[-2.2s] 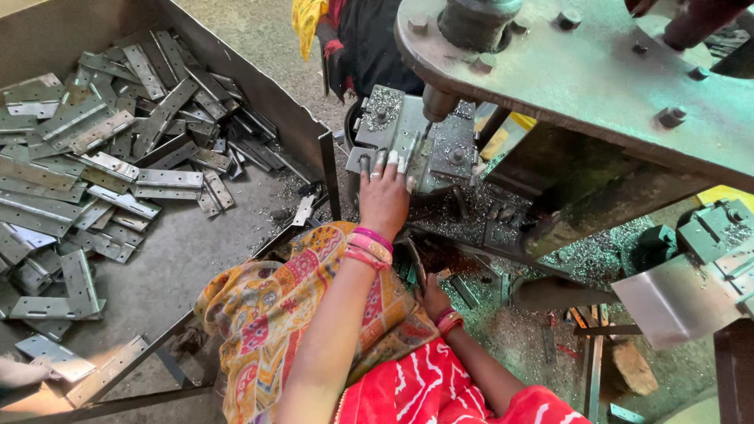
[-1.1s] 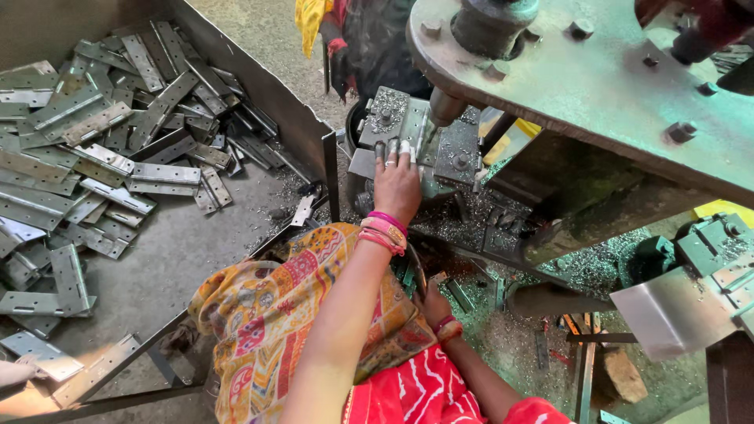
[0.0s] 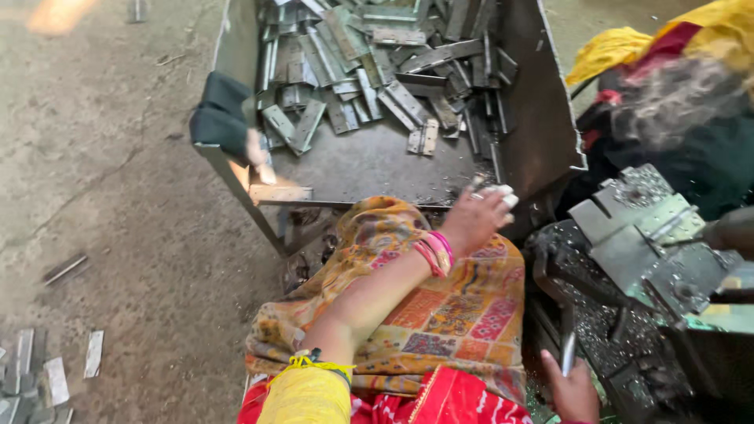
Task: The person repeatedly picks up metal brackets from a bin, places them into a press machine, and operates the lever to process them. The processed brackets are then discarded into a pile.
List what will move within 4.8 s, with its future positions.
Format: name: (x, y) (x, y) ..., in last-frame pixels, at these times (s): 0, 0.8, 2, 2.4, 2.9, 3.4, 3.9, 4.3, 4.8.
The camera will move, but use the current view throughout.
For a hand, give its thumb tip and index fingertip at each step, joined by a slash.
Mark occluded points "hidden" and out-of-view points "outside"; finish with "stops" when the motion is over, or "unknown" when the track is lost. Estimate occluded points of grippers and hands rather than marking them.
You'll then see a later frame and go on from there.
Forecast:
steel hinge with holes: (668, 221) (668, 221) (668, 221) (712, 218) (720, 203) hidden hidden hidden hidden
steel hinge with holes: (309, 124) (325, 124) (619, 256) (640, 251) (650, 234) (641, 247) (663, 232) (676, 226) (672, 222)
bent metal machine lever: (568, 344) (587, 360) (570, 336) (552, 339) (562, 332) (543, 341) (536, 336) (546, 340) (548, 336)
left hand: (506, 220)/(510, 201) (331, 137)/(332, 132) (611, 284)/(622, 254) (626, 270)/(625, 259) (632, 258)/(631, 249) (631, 262)/(629, 252) (641, 261)/(635, 254) (658, 245)/(653, 239) (645, 248)/(636, 242)
right hand: (543, 353)/(558, 369) (554, 356)/(566, 364) (544, 344)/(565, 359) (529, 350)/(548, 360) (537, 348)/(552, 361) (525, 348)/(543, 357) (515, 346)/(534, 350) (527, 350)/(541, 357) (527, 352)/(543, 363)

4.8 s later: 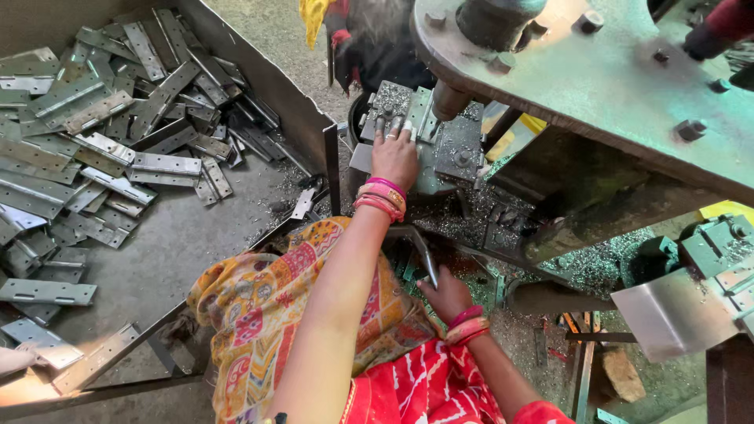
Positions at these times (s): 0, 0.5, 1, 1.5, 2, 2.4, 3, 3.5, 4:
steel hinge with holes: (423, 115) (425, 116) (416, 190) (386, 163) (416, 161) (415, 149) (420, 154) (415, 138) (423, 127)
left hand: (415, 153)/(410, 152) (414, 151)/(412, 146) (412, 210)/(412, 193) (422, 181)/(408, 160) (411, 186)/(406, 174) (409, 181)/(405, 174) (410, 180)/(406, 166) (412, 162)/(406, 155) (422, 167)/(414, 165)
right hand: (423, 286)/(441, 282) (425, 284)/(443, 277) (422, 276)/(444, 265) (419, 277)/(438, 273) (420, 277)/(438, 273) (414, 286)/(428, 281) (409, 287)/(422, 282) (413, 283)/(427, 278) (424, 285)/(440, 283)

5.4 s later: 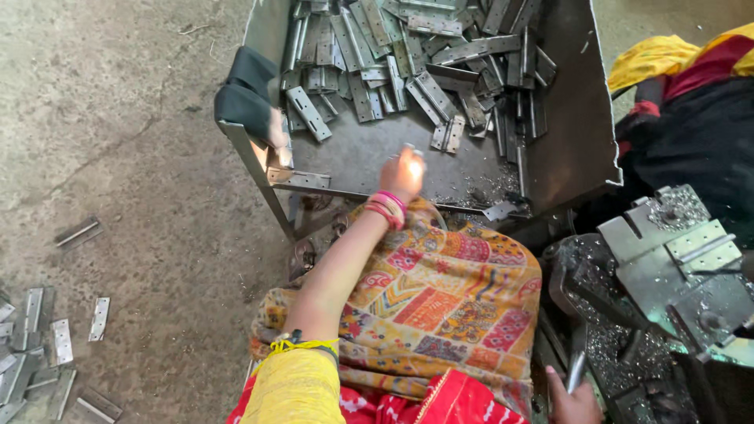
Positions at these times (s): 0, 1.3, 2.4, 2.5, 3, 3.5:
steel hinge with holes: (703, 250) (703, 250) (705, 224) (710, 228) hidden hidden
steel hinge with holes: (309, 113) (430, 164) (667, 262) (675, 265) (686, 256) (698, 248)
bent metal machine lever: (576, 365) (563, 356) (528, 332) (529, 333) (532, 338) (548, 342)
left hand: (419, 154)/(413, 155) (416, 173)/(421, 150) (628, 281)/(629, 264) (634, 281)/(633, 263) (647, 276)/(641, 260) (650, 270)/(645, 264)
right hand: (545, 362)/(555, 381) (541, 362)/(556, 376) (506, 342)/(525, 350) (501, 341)/(520, 349) (510, 345)/(530, 352) (529, 351)/(541, 358)

